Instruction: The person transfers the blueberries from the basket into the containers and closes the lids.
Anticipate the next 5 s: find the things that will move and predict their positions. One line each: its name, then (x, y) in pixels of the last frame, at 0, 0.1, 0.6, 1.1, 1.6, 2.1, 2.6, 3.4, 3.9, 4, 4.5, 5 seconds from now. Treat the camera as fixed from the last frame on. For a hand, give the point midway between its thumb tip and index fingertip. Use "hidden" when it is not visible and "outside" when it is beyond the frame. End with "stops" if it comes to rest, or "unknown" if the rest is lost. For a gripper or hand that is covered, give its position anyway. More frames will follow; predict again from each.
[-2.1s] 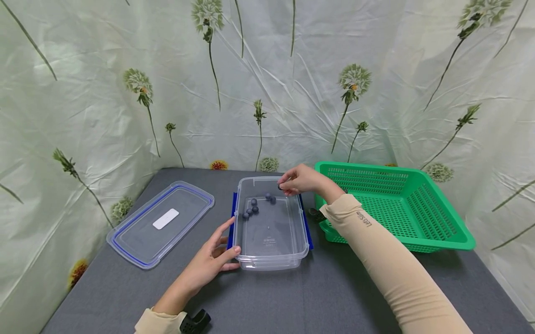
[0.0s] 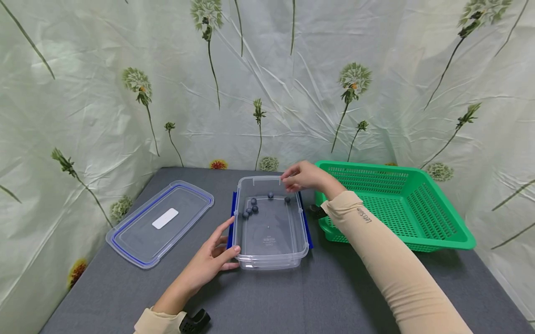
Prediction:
right hand: (280, 182) (283, 181) (298, 175) (314, 171) (329, 172) (329, 180) (327, 186) (329, 190) stops

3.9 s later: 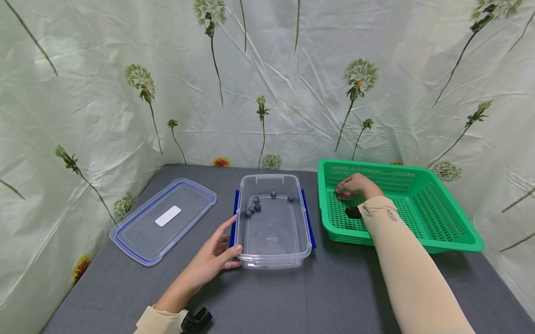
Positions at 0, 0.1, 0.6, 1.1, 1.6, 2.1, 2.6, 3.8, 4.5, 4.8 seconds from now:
dark blueberry: (336, 190) (336, 190) (335, 190) (336, 187) (334, 180) (327, 175) (328, 172) (282, 179) (270, 190) (268, 193)
right hand: (336, 191) (336, 191) (335, 193) (335, 188) (333, 181) (326, 176) (327, 173) (280, 179) (267, 190) (265, 191)

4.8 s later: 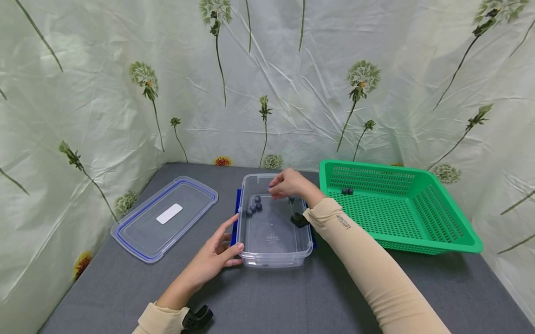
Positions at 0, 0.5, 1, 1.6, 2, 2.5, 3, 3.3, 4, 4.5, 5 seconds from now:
right hand: (267, 191) (266, 190) (268, 185) (279, 176) (290, 172) (305, 168) (320, 166) (333, 167) (341, 182) (343, 189) (343, 190)

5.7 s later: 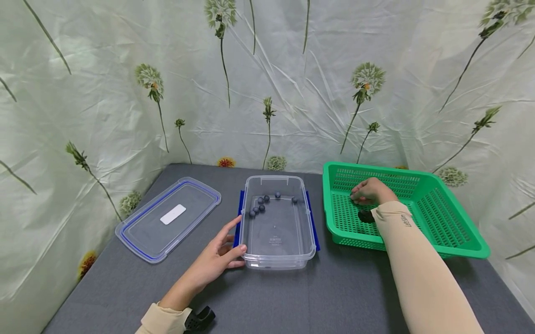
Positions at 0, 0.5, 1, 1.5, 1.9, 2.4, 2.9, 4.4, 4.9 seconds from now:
dark blueberry: (352, 197) (351, 194) (348, 188) (341, 182) (335, 177) (329, 172) (318, 171) (277, 189) (266, 204)
right hand: (351, 196) (350, 193) (347, 189) (341, 182) (334, 176) (328, 172) (317, 171) (275, 189) (275, 187)

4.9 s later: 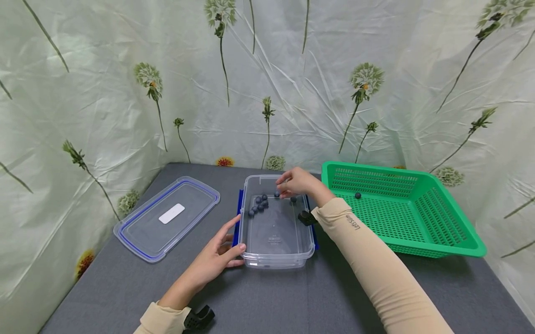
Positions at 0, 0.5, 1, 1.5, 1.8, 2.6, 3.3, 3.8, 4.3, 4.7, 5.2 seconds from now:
right hand: (274, 187) (281, 181) (290, 175) (306, 170) (320, 169) (351, 181) (358, 192) (358, 195) (358, 196) (356, 194) (350, 187)

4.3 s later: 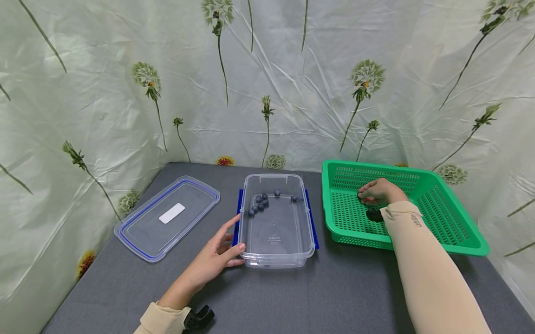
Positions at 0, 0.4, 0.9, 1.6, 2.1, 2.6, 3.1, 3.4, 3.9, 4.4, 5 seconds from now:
dark blueberry: (359, 195) (358, 193) (352, 186) (340, 177) (326, 175) (301, 178) (283, 187) (278, 190) (253, 224) stops
right hand: (359, 195) (357, 193) (351, 186) (338, 178) (326, 175) (301, 178) (283, 186) (277, 190) (274, 189) (271, 191) (257, 191)

